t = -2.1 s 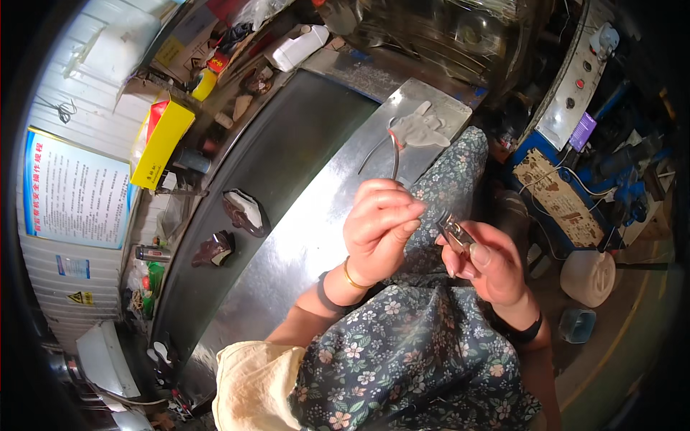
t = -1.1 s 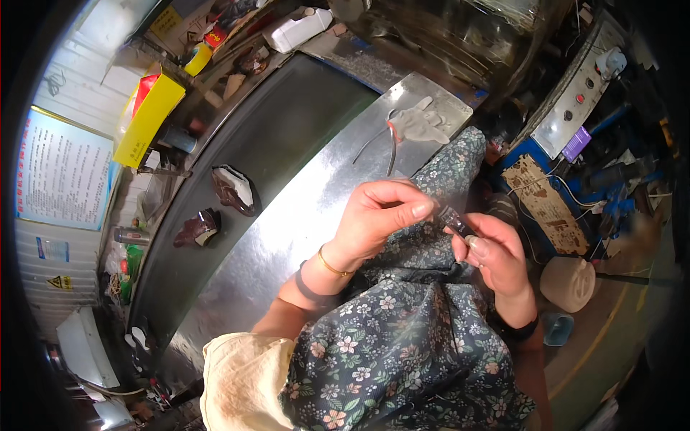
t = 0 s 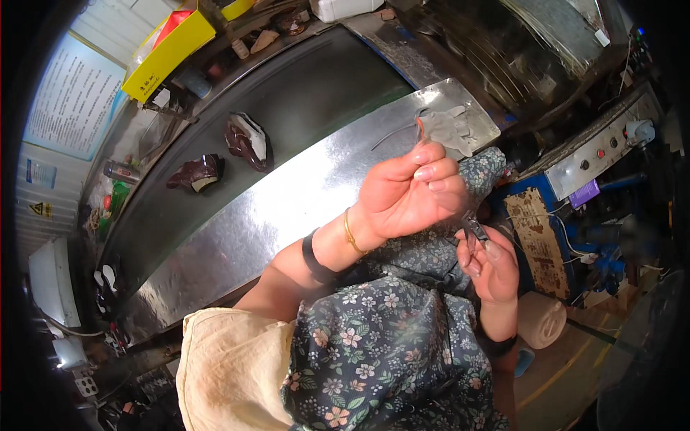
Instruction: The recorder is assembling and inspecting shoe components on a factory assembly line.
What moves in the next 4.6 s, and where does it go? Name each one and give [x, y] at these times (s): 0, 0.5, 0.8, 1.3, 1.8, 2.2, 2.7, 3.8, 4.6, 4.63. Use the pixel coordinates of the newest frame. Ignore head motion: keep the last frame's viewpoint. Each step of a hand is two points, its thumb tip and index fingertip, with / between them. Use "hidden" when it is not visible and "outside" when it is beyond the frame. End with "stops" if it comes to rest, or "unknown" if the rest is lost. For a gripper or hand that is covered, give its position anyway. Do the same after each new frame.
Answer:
metal nail clipper: [474, 232] [483, 234] [483, 244] [478, 243] [478, 243] [476, 241] [476, 242] [463, 250] [452, 267] [452, 267]
left hand: [427, 144]/[414, 164] [443, 215]/[413, 165] [437, 248]/[426, 252] [420, 300]/[435, 261] [443, 289]/[452, 313] [441, 286]/[454, 311] [443, 291]/[459, 314] [462, 210]/[423, 110] [444, 235]/[419, 140] [444, 235]/[418, 140]
right hand: [492, 244]/[461, 234] [503, 257]/[466, 237] [489, 272]/[470, 238] [484, 271]/[470, 244] [485, 267]/[472, 243] [484, 264]/[471, 241] [480, 262]/[469, 244] [482, 270]/[447, 250] [477, 274]/[429, 269] [477, 274]/[429, 269]

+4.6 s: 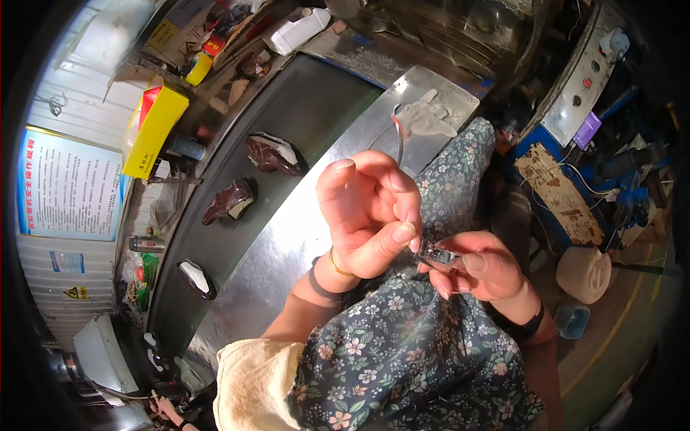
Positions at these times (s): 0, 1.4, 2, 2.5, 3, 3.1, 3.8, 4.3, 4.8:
metal nail clipper: [439, 256] [433, 262] [431, 231] [439, 183] [410, 189] [419, 200] [445, 215] [443, 219] [440, 223]
left hand: [412, 229]/[335, 157] [414, 244]/[350, 184] [392, 186]/[365, 123] [429, 180]/[465, 174] [385, 190]/[424, 182] [395, 201]/[431, 193] [431, 233]/[441, 211] [429, 238]/[440, 215] [430, 242]/[437, 217]
right hand: [464, 257]/[419, 264] [455, 260]/[422, 267] [450, 238]/[427, 235] [439, 238]/[458, 167] [464, 271]/[449, 215] [464, 277]/[449, 220] [470, 294]/[472, 233] [470, 299]/[471, 240] [472, 296]/[473, 246]

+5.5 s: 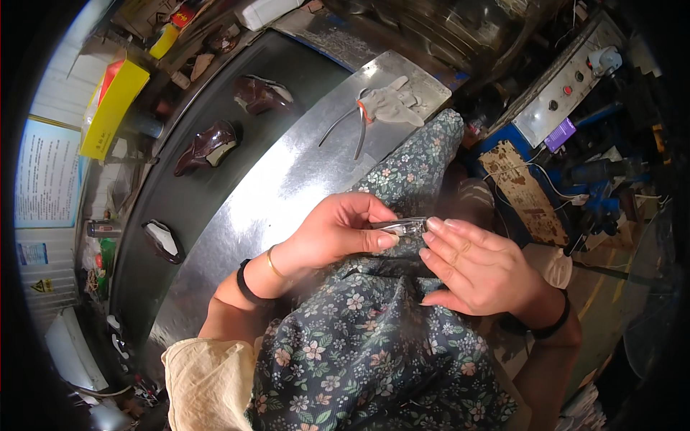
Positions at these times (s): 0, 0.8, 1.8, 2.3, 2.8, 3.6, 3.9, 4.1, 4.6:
metal nail clipper: [402, 226] [402, 245] [403, 249] [407, 247] [425, 222] [422, 218] [409, 220] [420, 223] [419, 227]
left hand: [389, 240]/[396, 225] [391, 222]/[411, 225] [394, 247]/[399, 234] [397, 233]/[403, 226] [402, 231]/[418, 211] [405, 232]/[419, 207] [391, 234]/[406, 208] [403, 243]/[417, 213] [403, 246]/[416, 215]
right hand: [433, 296]/[435, 253] [453, 289]/[440, 276] [456, 288]/[441, 270] [453, 290]/[441, 274] [442, 291]/[447, 268] [449, 279]/[449, 262] [451, 273]/[447, 257] [447, 277]/[446, 257] [445, 281]/[450, 261]

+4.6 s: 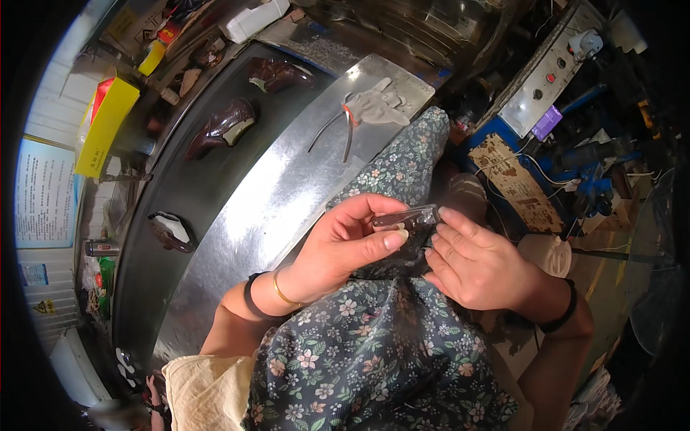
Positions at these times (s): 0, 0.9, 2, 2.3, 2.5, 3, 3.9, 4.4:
metal nail clipper: [408, 219] [400, 217] [385, 214] [389, 226] [395, 241] [387, 255] [391, 254] [381, 220]
left hand: [393, 238]/[404, 208] [388, 238]/[395, 210] [367, 218]/[388, 212] [368, 198]/[391, 204] [376, 217]/[398, 221] [377, 231]/[393, 239] [380, 241]/[388, 240] [357, 213]/[379, 210]
right hand: [440, 273]/[443, 252] [438, 283]/[444, 265] [450, 274]/[456, 268] [456, 270]/[454, 262] [453, 270]/[449, 259] [450, 278]/[445, 259] [456, 270]/[453, 259] [457, 269]/[456, 262]

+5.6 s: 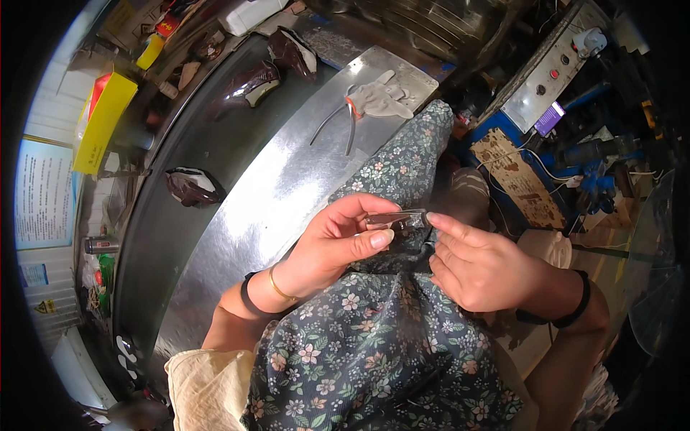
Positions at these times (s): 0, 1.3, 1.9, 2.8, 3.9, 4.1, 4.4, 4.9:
metal nail clipper: [399, 220] [384, 217] [394, 234] [358, 176] [382, 222] stops
left hand: [385, 237]/[397, 208] [364, 216]/[385, 207] [373, 230]/[393, 220] [342, 184]/[364, 178] [366, 234]/[382, 212] stops
right hand: [454, 269]/[459, 259] [455, 267]/[460, 261] [453, 264]/[460, 264] [441, 264]/[426, 252] [441, 257]/[423, 233] [447, 255]/[429, 232] [449, 255]/[434, 237] [449, 253]/[436, 231]

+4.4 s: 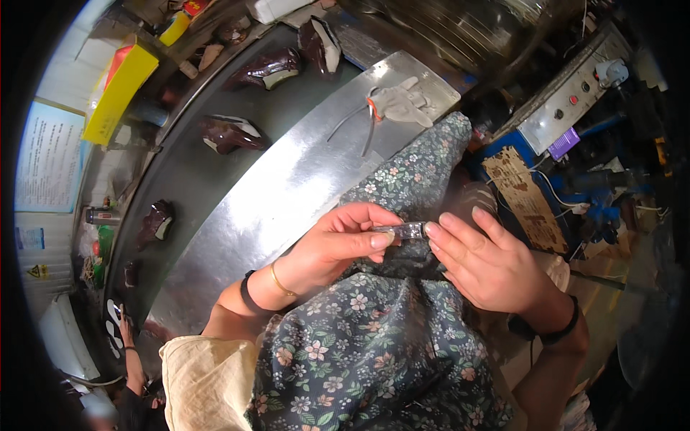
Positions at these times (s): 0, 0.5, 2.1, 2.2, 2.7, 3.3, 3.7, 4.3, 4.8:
metal nail clipper: [402, 231] [399, 229] [396, 230] [395, 229] [397, 232] [400, 232] [388, 226] [393, 252] [393, 258]
left hand: [382, 239]/[400, 224] [381, 236]/[397, 222] [380, 239]/[395, 221] [378, 238]/[393, 221] [379, 242]/[393, 224] [375, 229]/[390, 220] [368, 198]/[392, 205] [387, 231]/[401, 238] [388, 248]/[396, 248]
right hand: [456, 267]/[444, 248] [456, 265]/[446, 242] [453, 266]/[441, 241] [453, 266]/[442, 239] [454, 268]/[445, 245] [452, 270]/[443, 248] [448, 274]/[431, 260] [455, 278]/[444, 266] [455, 282]/[426, 267]

